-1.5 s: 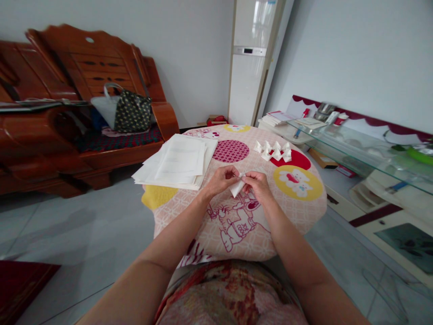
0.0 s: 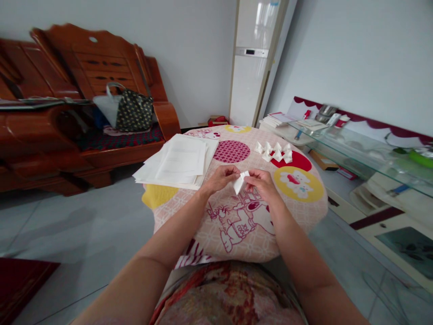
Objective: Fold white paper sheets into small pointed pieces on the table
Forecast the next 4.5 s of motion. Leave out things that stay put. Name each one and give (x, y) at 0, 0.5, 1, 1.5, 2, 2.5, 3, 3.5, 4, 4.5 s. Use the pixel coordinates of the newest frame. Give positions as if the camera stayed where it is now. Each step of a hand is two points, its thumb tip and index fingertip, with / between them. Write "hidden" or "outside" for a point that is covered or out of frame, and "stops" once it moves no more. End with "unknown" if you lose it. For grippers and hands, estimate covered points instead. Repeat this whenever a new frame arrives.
left hand: (241, 175)/(238, 178) (235, 177)/(234, 179) (233, 179)/(232, 180) (231, 181)/(233, 182) (231, 180)/(229, 183) (230, 181)/(229, 183) (229, 181)/(229, 183) (233, 181)/(237, 185) (234, 189)/(240, 186) (234, 189)/(242, 186)

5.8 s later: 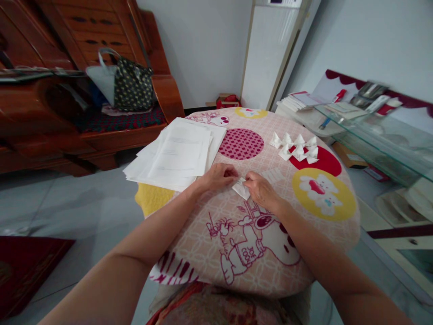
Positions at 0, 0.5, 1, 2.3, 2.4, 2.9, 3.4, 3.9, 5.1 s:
left hand: (234, 181)/(237, 180) (234, 185)/(229, 189) (235, 185)/(229, 190) (235, 192)/(228, 188) (236, 194)/(228, 188) (242, 182)/(249, 182) (234, 182)/(236, 180) (235, 185)/(247, 179) (237, 187)/(241, 189)

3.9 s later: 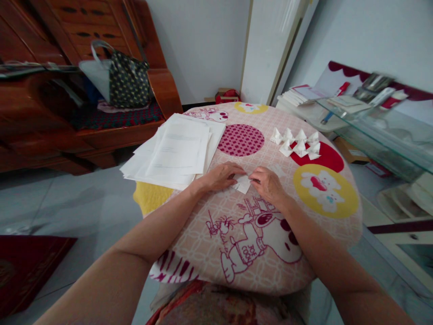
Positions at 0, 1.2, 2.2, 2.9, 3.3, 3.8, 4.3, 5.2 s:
left hand: (235, 182)/(247, 176) (237, 184)/(241, 186) (240, 178)/(236, 181) (243, 179)/(236, 182) (243, 179)/(237, 181) (243, 179)/(237, 181) (243, 179)/(238, 181) (234, 178)/(230, 181)

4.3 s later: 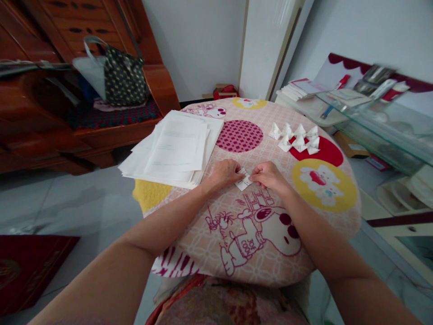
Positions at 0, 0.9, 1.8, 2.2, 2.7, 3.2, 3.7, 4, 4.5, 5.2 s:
small folded white paper: (244, 180) (242, 179) (243, 181) (244, 179) (244, 182) (243, 180) (241, 179) (242, 181) (243, 169) (248, 168)
left hand: (242, 175)/(237, 178) (232, 174)/(229, 177) (234, 177)/(245, 182) (234, 176)/(245, 181) (240, 175)/(244, 177) (234, 178)/(245, 177) (235, 170)/(247, 168) (239, 177)/(245, 174) (241, 166)/(238, 165) (243, 170)/(242, 166)
right hand: (250, 178)/(253, 179) (250, 180)/(252, 179) (246, 180)/(252, 180) (255, 181)/(259, 181) (249, 177)/(257, 182) (249, 179)/(257, 182) (252, 180)/(258, 181) (252, 180)/(258, 182) (249, 169)/(253, 177) (247, 175)/(247, 174)

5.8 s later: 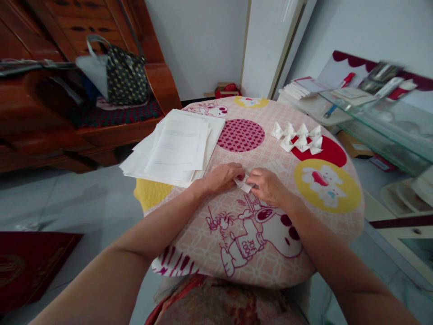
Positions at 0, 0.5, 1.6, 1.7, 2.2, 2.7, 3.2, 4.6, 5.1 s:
small folded white paper: (244, 183) (243, 179) (244, 178) (244, 178) (244, 177) (244, 178) (244, 178) (242, 177) (244, 172)
left hand: (232, 179)/(240, 182) (233, 185)/(236, 190) (236, 179)/(233, 182) (236, 178)/(233, 181) (235, 178)/(233, 179) (235, 177)/(237, 175) (237, 178)/(245, 178) (235, 178)/(245, 175) (239, 178)/(245, 168)
right hand: (251, 186)/(248, 189) (247, 187)/(247, 193) (252, 180)/(257, 184) (252, 180)/(257, 184) (253, 181)/(255, 184) (254, 180)/(255, 183) (247, 181)/(253, 181) (243, 182)/(251, 179) (243, 180)/(250, 177)

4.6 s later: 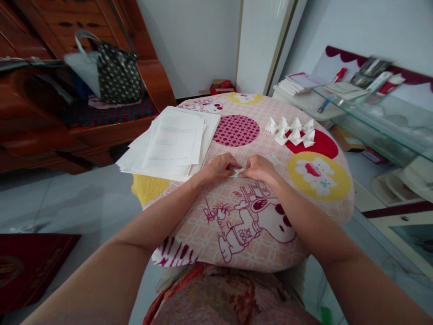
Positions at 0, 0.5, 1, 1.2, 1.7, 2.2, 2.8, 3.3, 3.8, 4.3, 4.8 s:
small folded white paper: (238, 172) (240, 166) (237, 168) (239, 166) (245, 163) (240, 164) (241, 160) (243, 164) (241, 168) (238, 173) (239, 175)
left hand: (232, 172)/(241, 169) (235, 173)/(241, 162) (224, 170)/(236, 163) (234, 170)/(236, 166) (245, 166)/(238, 166) (240, 157)/(232, 165) (237, 155)/(234, 161) (239, 155)/(233, 163) (239, 160)/(236, 164) (236, 165)/(237, 163) (238, 166)/(239, 164)
right hand: (239, 176)/(247, 173) (240, 174)/(246, 171) (240, 174)/(247, 172) (240, 172)/(248, 171) (242, 165)/(245, 171) (245, 168)/(244, 169) (244, 165)/(242, 166) (237, 167)/(238, 168) (238, 167)/(238, 170) (241, 171)/(241, 177) (238, 170)/(240, 179)

